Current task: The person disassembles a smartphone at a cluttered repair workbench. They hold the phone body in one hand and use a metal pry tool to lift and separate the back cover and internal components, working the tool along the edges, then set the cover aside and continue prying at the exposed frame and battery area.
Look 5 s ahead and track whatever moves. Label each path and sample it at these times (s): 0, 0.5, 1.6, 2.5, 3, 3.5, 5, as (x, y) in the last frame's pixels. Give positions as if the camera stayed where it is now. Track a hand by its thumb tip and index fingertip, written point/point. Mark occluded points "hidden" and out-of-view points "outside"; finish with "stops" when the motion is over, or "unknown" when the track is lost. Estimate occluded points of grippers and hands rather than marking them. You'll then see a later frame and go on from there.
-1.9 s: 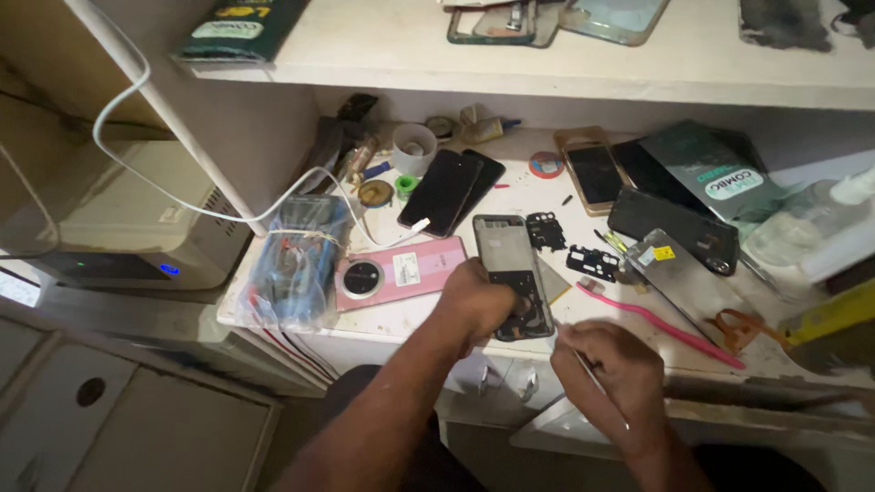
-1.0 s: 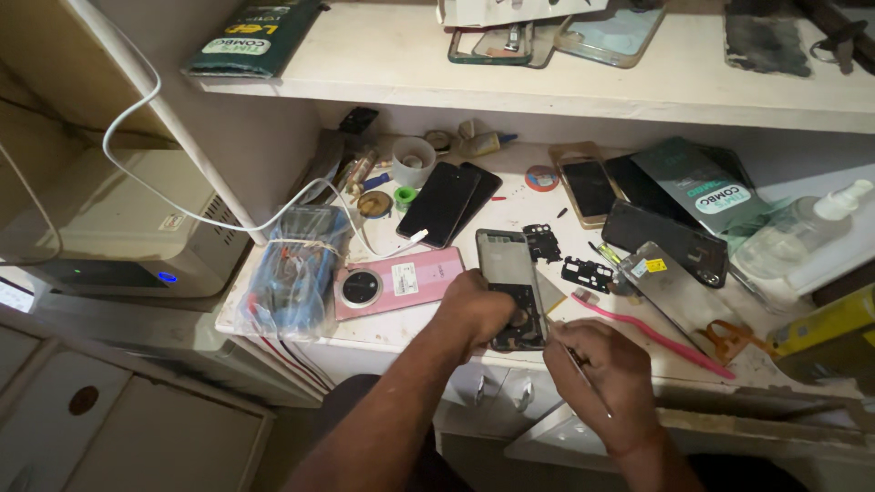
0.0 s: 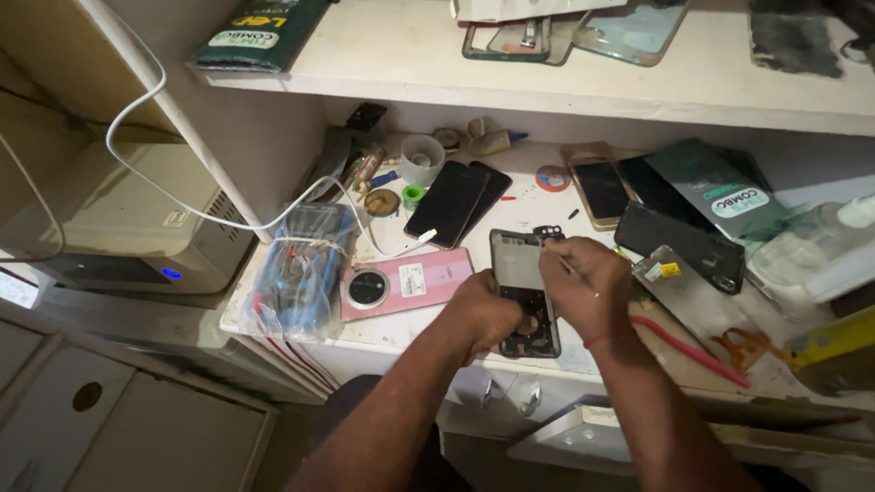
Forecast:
thin metal pry tool: (571, 271) (576, 284) (593, 329) (608, 384) (603, 390) (601, 398) (571, 276)
pink toothbrush: (669, 339) (669, 339) (700, 383) stops
right hand: (544, 254)/(546, 245) (550, 269)/(551, 260) (558, 318)/(553, 313) (565, 368)/(564, 365) (565, 371)/(564, 367) (569, 374)/(571, 365) (546, 260)/(548, 254)

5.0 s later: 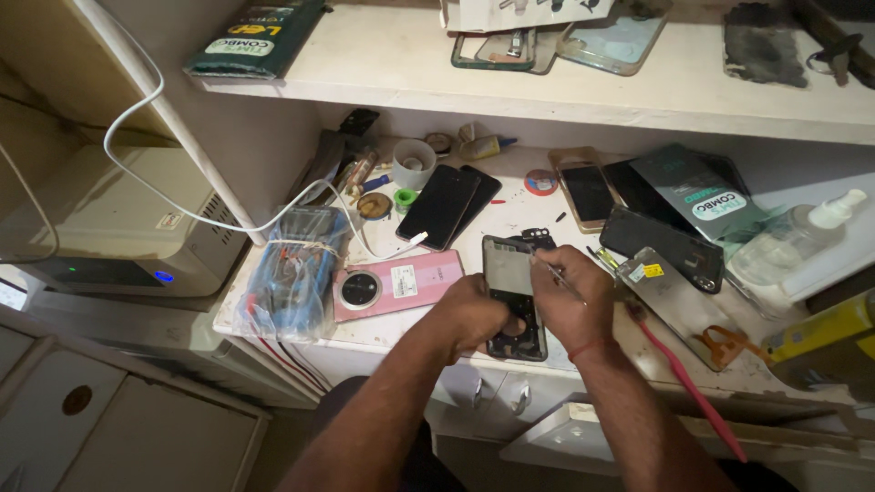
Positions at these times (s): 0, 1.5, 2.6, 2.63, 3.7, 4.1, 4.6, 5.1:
opened smartphone chassis: (513, 298) (519, 306) (515, 311) (514, 310) (496, 294) stops
thin metal pry tool: (559, 277) (619, 277) (582, 284) (584, 286) (622, 343) (607, 370) (604, 365) (610, 355)
left hand: (518, 328)/(515, 309) (517, 338)/(520, 308) (504, 349)/(513, 307) (501, 345)/(508, 303) (475, 285)/(475, 281) (474, 289)/(472, 287) stops
right hand: (535, 262)/(538, 257) (582, 258)/(581, 254) (550, 263)/(553, 245) (551, 264)/(554, 246) (588, 315)/(595, 291) (575, 351)/(582, 342) (571, 346)/(578, 337) (575, 340)/(577, 335)

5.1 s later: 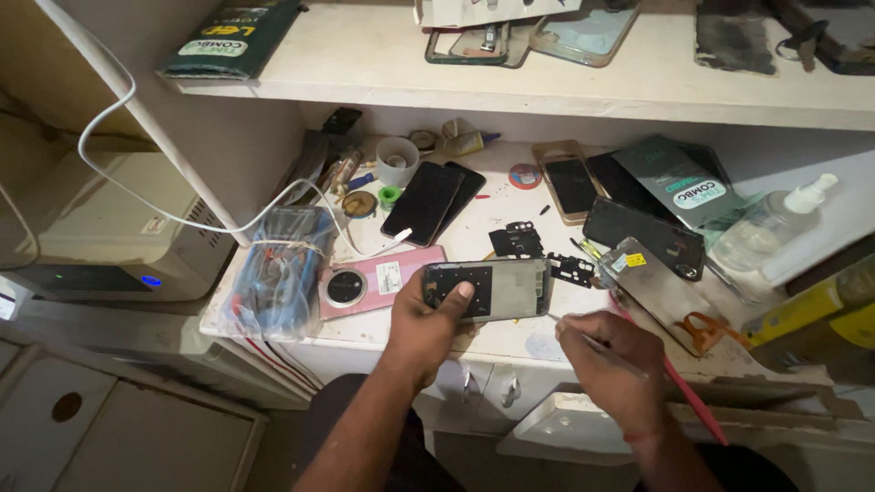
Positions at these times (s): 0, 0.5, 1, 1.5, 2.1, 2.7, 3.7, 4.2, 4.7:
thin metal pry tool: (597, 346) (591, 348) (577, 357) (578, 342) (574, 334) (578, 336) (577, 302) (583, 323) (597, 341)
right hand: (562, 332)/(565, 327) (558, 326)/(566, 325) (552, 337)/(558, 328) (550, 323)/(557, 316) (547, 314)/(555, 306) (548, 312)/(558, 320) (548, 289)/(558, 287) (552, 297)/(560, 304) (560, 321)/(565, 326)

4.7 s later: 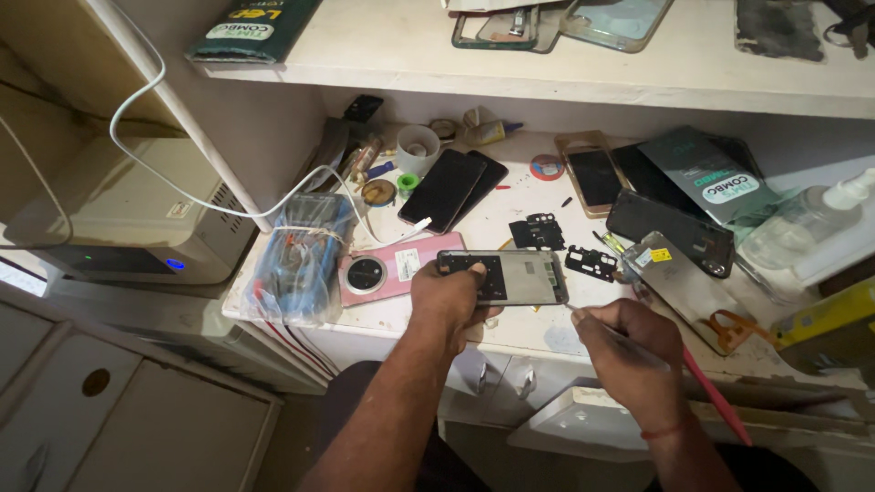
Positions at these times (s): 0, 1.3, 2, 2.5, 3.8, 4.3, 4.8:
opened smartphone chassis: (500, 277) (502, 276) (502, 277) (501, 276) (504, 278) (532, 267) (530, 310)
thin metal pry tool: (617, 336) (597, 337) (599, 325) (597, 310) (614, 286) (595, 301) hidden
left hand: (481, 264)/(478, 269) (482, 267)/(476, 271) (484, 264)/(480, 268) (483, 265)/(481, 268) (485, 268)/(478, 267) (501, 306)/(520, 271) (516, 357)/(527, 316)
right hand: (579, 315)/(584, 321) (569, 314)/(578, 316) (566, 299)/(577, 303) (565, 291)/(580, 292) (592, 253)/(594, 242) (581, 276)/(577, 261) (558, 335)/(555, 311)

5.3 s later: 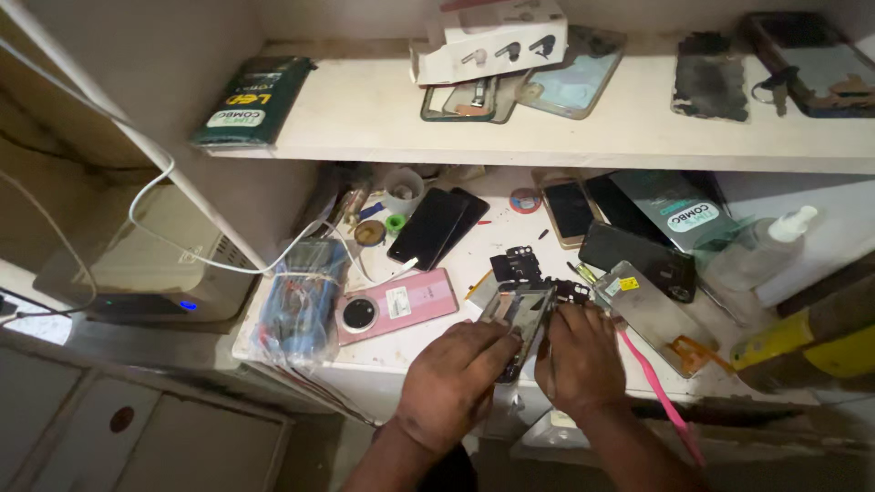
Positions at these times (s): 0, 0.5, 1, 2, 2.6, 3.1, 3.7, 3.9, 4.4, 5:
opened smartphone chassis: (517, 325) (513, 334) (468, 321) (496, 306) (498, 311) stops
thin metal pry tool: hidden hidden (573, 345) hidden (595, 372) (593, 365) (584, 368) (585, 354) (586, 370) (587, 369)
left hand: (493, 368)/(514, 338) (491, 378)/(519, 350) (444, 323)/(442, 315) (478, 302)/(478, 280) (508, 318)/(482, 283) (506, 318)/(478, 284) (505, 322)/(478, 292) (503, 318)/(474, 288) (499, 298)/(483, 287) (499, 299)/(480, 288)
right hand: (548, 351)/(550, 325) (554, 341)/(548, 325) (553, 323)/(552, 305) (593, 318)/(589, 298) (565, 353)/(567, 342) (566, 346)/(566, 335) (558, 352)/(559, 343) (560, 337)/(560, 330) (562, 356)/(564, 347) (562, 349)/(565, 342)

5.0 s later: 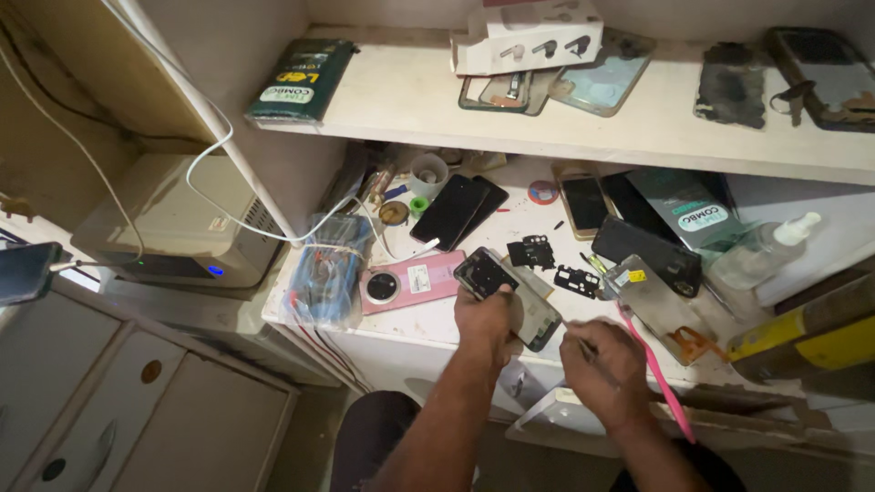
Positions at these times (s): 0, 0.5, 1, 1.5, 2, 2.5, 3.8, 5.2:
opened smartphone chassis: (509, 299) (509, 300) (510, 299) (514, 301) (522, 307) stops
thin metal pry tool: (591, 355) (593, 350) (590, 343) (582, 330) (580, 321) (576, 319) (612, 379) (607, 381)
left hand: (509, 285)/(492, 275) (511, 285)/(492, 273) (515, 284)/(497, 271) (518, 291)/(504, 280) (526, 296)/(513, 283) (529, 296)/(514, 282) (526, 297)/(515, 288) (527, 301)/(515, 290)
right hand: (568, 335)/(571, 329) (569, 332)/(572, 325) (561, 328)/(564, 321) (554, 317)/(554, 308) (554, 311)/(556, 303) (552, 309)/(556, 300) (583, 364)/(584, 353) (577, 360)/(579, 349)

